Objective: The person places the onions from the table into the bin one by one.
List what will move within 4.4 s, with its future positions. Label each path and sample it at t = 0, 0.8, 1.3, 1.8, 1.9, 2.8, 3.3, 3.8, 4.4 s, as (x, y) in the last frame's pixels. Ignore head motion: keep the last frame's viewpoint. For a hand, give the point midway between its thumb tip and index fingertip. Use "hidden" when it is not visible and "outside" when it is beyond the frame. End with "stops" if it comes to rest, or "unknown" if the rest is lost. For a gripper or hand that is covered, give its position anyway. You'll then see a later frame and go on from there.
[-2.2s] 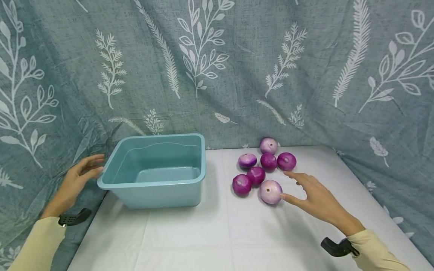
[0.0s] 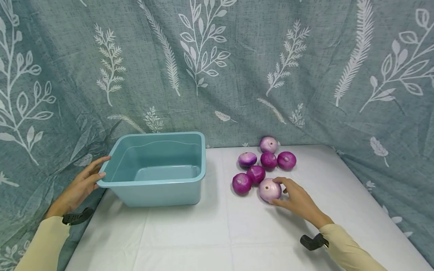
large pale purple onion: (270, 190) (270, 188) (264, 177) (249, 168) (244, 165) (207, 151) (195, 153) (183, 157) (137, 176)
right hand: (274, 188) (274, 185) (270, 174) (256, 166) (251, 164) (217, 152) (207, 152) (207, 152) (234, 162)

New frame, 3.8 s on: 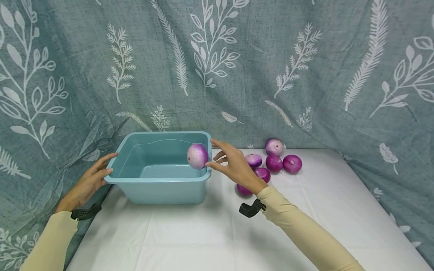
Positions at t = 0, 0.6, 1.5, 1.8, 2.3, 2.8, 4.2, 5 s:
large pale purple onion: (197, 156) (159, 175) stops
dark purple onion: (244, 190) (244, 190) (247, 186) (246, 186) (246, 186) (245, 178) (225, 150) (209, 148)
right hand: (214, 152) (240, 163) (250, 182) (250, 182) (250, 183) (249, 175) (230, 150) (214, 147)

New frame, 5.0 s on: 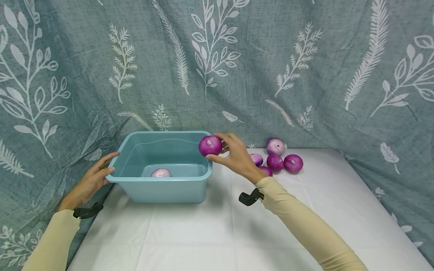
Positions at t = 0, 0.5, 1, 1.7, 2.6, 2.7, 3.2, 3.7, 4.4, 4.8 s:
dark purple onion: (210, 147) (203, 150) (182, 175) stops
dark purple onion: (267, 172) (267, 172) (267, 172) (267, 172) (263, 176) (264, 176) (264, 177) (265, 172) (251, 160) (239, 155)
right hand: (215, 146) (210, 149) (218, 152) (256, 167) (267, 173) (268, 174) (267, 174) (268, 170) (256, 160) (244, 155)

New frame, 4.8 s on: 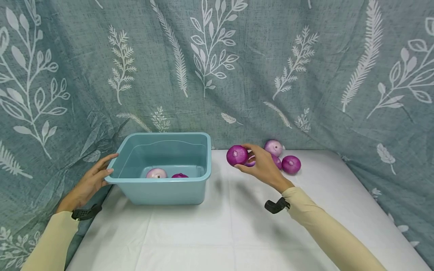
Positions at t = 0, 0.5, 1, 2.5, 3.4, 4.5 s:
dark purple onion: (237, 156) (220, 151) (206, 151) (162, 175) stops
right hand: (242, 156) (226, 151) (212, 151) (260, 153) (295, 160) (293, 162)

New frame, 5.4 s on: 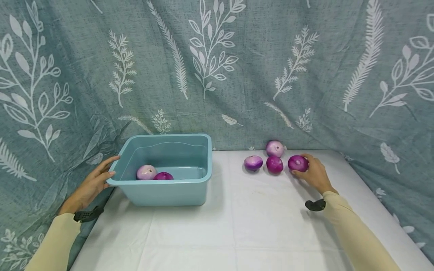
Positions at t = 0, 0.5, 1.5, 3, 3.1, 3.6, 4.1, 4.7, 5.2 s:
dark purple onion: (298, 164) (292, 159) (265, 153) (209, 155) (206, 157) (187, 172) stops
right hand: (299, 162) (294, 157) (268, 152) (216, 155) (213, 156) (214, 159) (239, 156) (265, 157) (276, 160)

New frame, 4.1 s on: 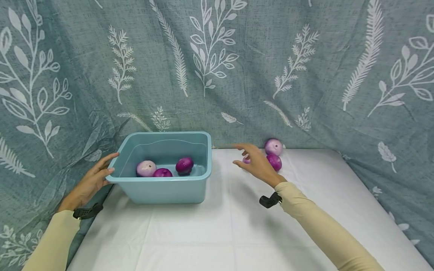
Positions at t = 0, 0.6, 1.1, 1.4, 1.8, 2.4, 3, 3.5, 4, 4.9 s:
dark purple onion: (275, 162) (275, 162) (272, 161) (273, 162) (274, 163) (276, 164) (276, 160) (269, 156) (258, 154) (234, 149)
right hand: (238, 154) (264, 155) (275, 159) (276, 161) (276, 161) (278, 162) (277, 159) (270, 156) (259, 154) (236, 149)

